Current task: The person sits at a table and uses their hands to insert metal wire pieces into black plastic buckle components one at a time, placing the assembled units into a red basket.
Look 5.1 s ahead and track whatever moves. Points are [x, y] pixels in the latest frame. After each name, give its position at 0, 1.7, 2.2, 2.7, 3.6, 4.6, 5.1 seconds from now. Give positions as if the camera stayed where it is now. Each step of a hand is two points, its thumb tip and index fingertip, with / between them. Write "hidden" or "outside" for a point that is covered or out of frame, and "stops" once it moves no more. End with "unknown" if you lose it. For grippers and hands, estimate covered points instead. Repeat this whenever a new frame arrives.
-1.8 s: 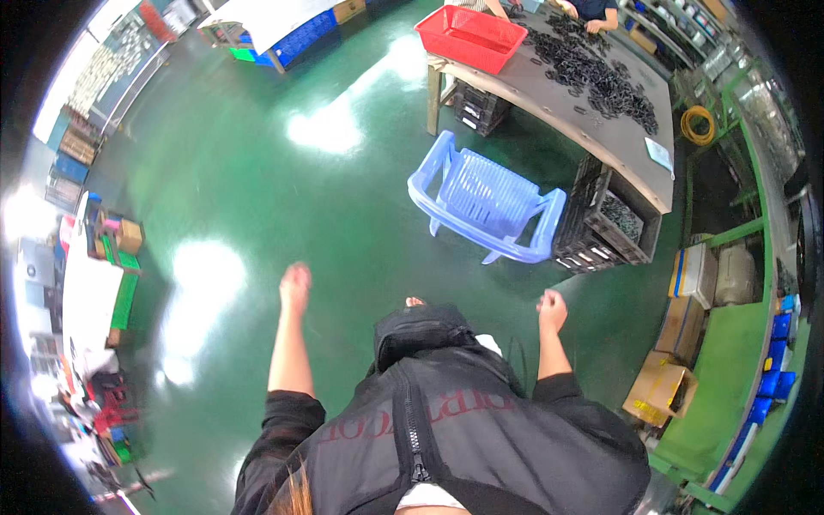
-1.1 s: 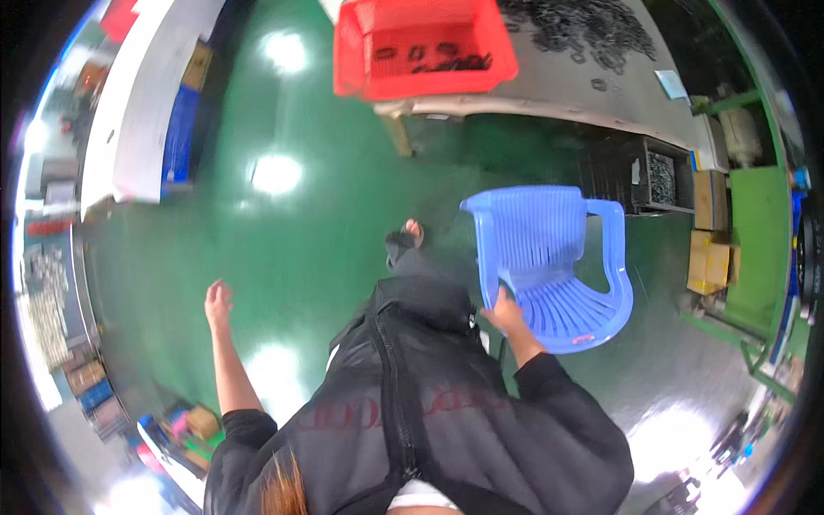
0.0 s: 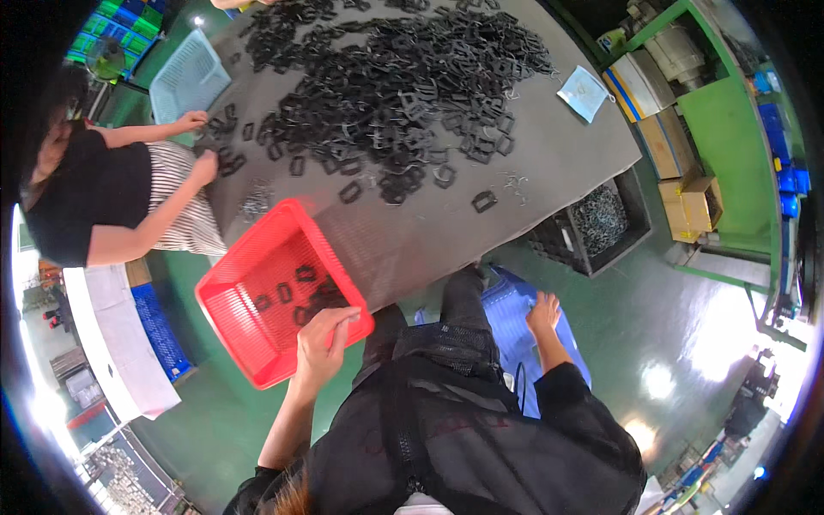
blue plastic chair: [521, 328] [443, 346] stops
black plastic buckle: [484, 202] [484, 188] [484, 196] [465, 201] hidden hidden hidden
bent metal wire hook: hidden hidden [489, 184] [499, 170] hidden hidden hidden
left hand: [344, 320]/[354, 309] [479, 193]/[480, 175] [481, 187]/[483, 183] [463, 197]/[464, 189] [442, 145]/[438, 136] [404, 177]/[395, 164] [425, 169]/[423, 156]
right hand: [529, 313]/[538, 294] [485, 192]/[482, 181] [495, 183]/[493, 182] [498, 173]/[496, 165] [540, 162]/[538, 152] [445, 175]/[443, 169] [480, 160]/[479, 154]

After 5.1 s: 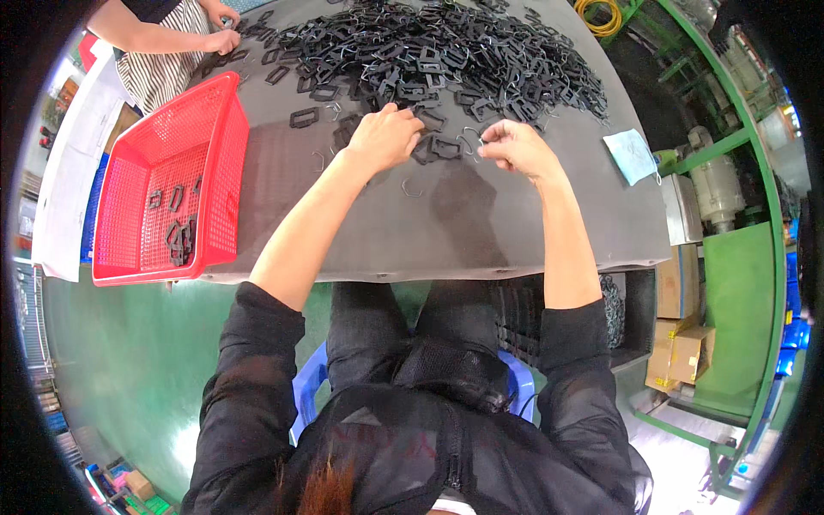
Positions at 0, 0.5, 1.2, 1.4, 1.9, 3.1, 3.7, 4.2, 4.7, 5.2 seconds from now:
bunch of black plastic buckles: [360, 131] [342, 143] [242, 121] [138, 165] [185, 190] hidden hidden hidden hidden hidden
black plastic buckle: [444, 148] [426, 144] hidden hidden hidden hidden hidden hidden hidden hidden
left hand: [409, 139]/[415, 126] [330, 112]/[358, 113] [236, 110]/[243, 84] [150, 157]/[152, 137] [327, 122]/[327, 102] [368, 115]/[365, 109] [384, 120]/[387, 112] [390, 83]/[399, 77] [383, 93]/[385, 87] [371, 101]/[386, 103]
right hand: [482, 149]/[484, 146] [429, 163]/[434, 136] [438, 135]/[456, 120] [445, 118]/[455, 113] [443, 117]/[454, 99] [420, 116]/[424, 103] [458, 121]/[460, 115] [485, 130]/[477, 125] [492, 148]/[485, 143] [509, 157]/[515, 144]

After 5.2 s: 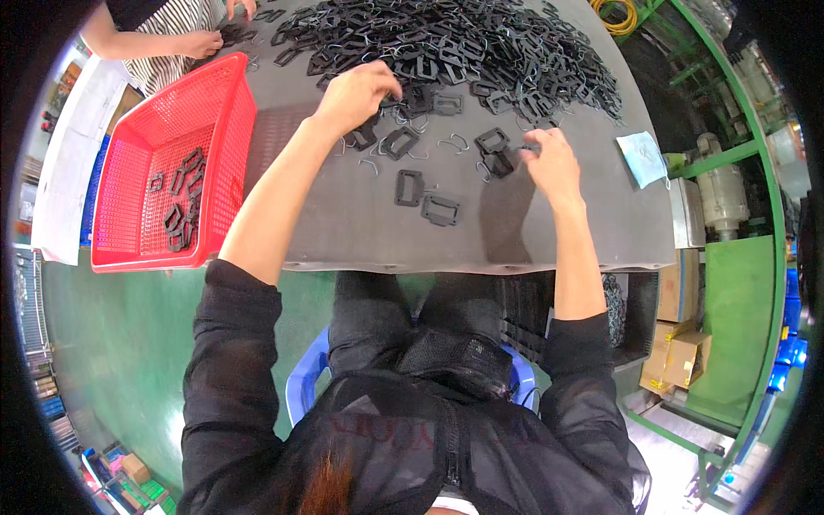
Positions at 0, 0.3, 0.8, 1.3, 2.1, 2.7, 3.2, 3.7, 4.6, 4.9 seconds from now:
bunch of black plastic buckles: [496, 154] [489, 152] [495, 162] [482, 165] [355, 151] [148, 145] [188, 188] hidden hidden hidden
black plastic buckle: hidden hidden hidden hidden hidden hidden [509, 182] [509, 182] [509, 182] [530, 161]
black plastic buckle: hidden hidden hidden hidden hidden hidden [505, 147] [510, 163] [466, 116] [478, 133]
left hand: [383, 89]/[398, 91] [351, 56]/[370, 40] [409, 133]/[397, 118] [412, 204]/[406, 183] [332, 149]/[353, 135] [136, 138]/[139, 122] [353, 120]/[374, 98] [499, 161]/[503, 150] [459, 117]/[456, 107] [475, 135]/[474, 128]
right hand: [521, 152]/[528, 139] [480, 134]/[498, 122] [482, 168]/[494, 146] [468, 164]/[473, 160] [354, 151]/[365, 120] [483, 127]/[488, 118] [535, 158]/[536, 154] [532, 144]/[530, 132] [515, 170]/[531, 158] [532, 163]/[533, 157]

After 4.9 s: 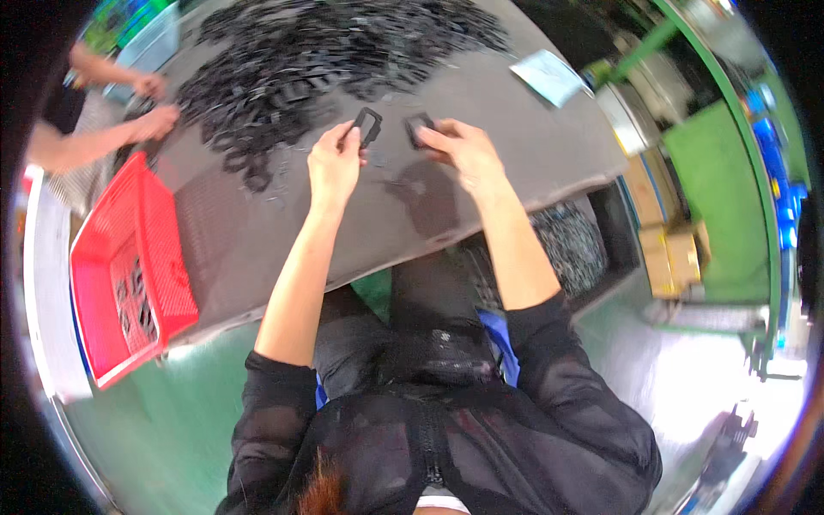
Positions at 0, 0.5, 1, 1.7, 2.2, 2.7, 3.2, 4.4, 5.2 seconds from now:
black plastic buckle: [420, 130] [522, 164] [142, 293] hidden hidden hidden hidden hidden hidden
bunch of black plastic buckles: hidden hidden hidden [374, 155] [360, 154] [301, 208] [171, 260] [140, 284] hidden
left hand: [358, 130]/[358, 124] [329, 165]/[324, 143] [280, 176]/[262, 162] [311, 163]/[305, 144] [252, 167]/[254, 152] [246, 199]/[282, 184] [150, 261]/[146, 238] [113, 296]/[108, 288] [291, 116]/[278, 107]
right hand: [420, 131]/[426, 125] [522, 164]/[528, 159] [142, 199]/[142, 175] [385, 125]/[387, 123] [355, 171]/[362, 151] [298, 206]/[306, 188] [358, 157]/[354, 132] [555, 163]/[562, 149] [323, 110]/[325, 100]

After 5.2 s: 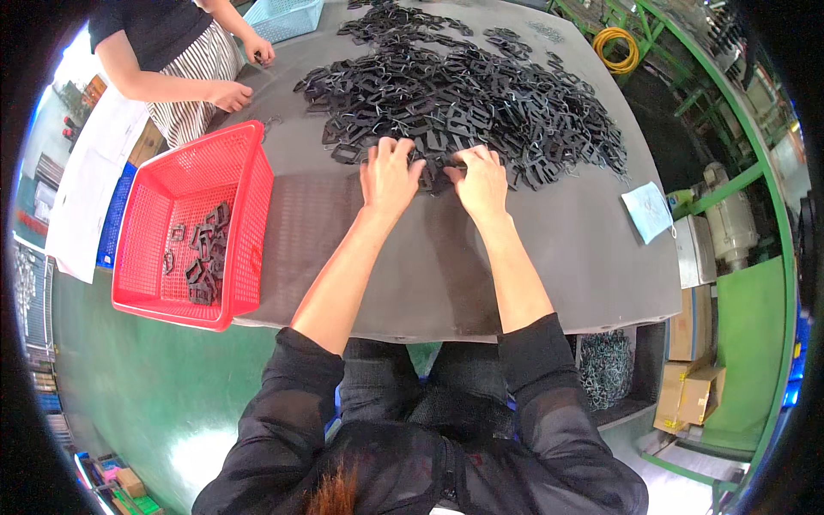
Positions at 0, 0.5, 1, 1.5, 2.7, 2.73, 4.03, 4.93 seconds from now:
black plastic buckle: hidden [456, 214] [466, 238] stops
left hand: [419, 162]/[410, 147] [413, 160]/[407, 155] [394, 180]/[392, 176] [387, 180]/[379, 182] [368, 152]/[369, 152] [361, 156]/[361, 153] [332, 180]/[327, 174] [410, 174]/[405, 166]
right hand: [450, 169]/[455, 160] [480, 204]/[482, 200] [470, 201]/[471, 190] [492, 211]/[490, 204] [439, 167]/[436, 160] [438, 170]/[434, 163] [386, 214]/[393, 210] [479, 184]/[482, 182]

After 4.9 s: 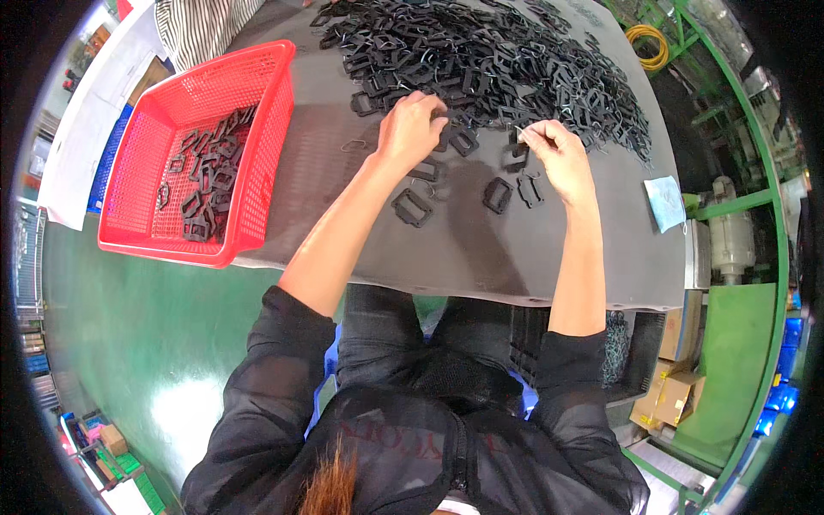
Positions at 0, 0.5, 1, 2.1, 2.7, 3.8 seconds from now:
bunch of black plastic buckles: hidden hidden [525, 175] [522, 180] [504, 157] [406, 138]
left hand: [446, 119]/[441, 109] [490, 73]/[481, 65] [453, 99]/[452, 97] [447, 106]/[445, 106] [451, 150]/[454, 148] [366, 121]/[402, 115]
right hand: [520, 139]/[521, 139] [551, 160]/[550, 161] [553, 178]/[553, 178] [516, 192]/[537, 180] [500, 172]/[522, 153] [444, 133]/[446, 108]

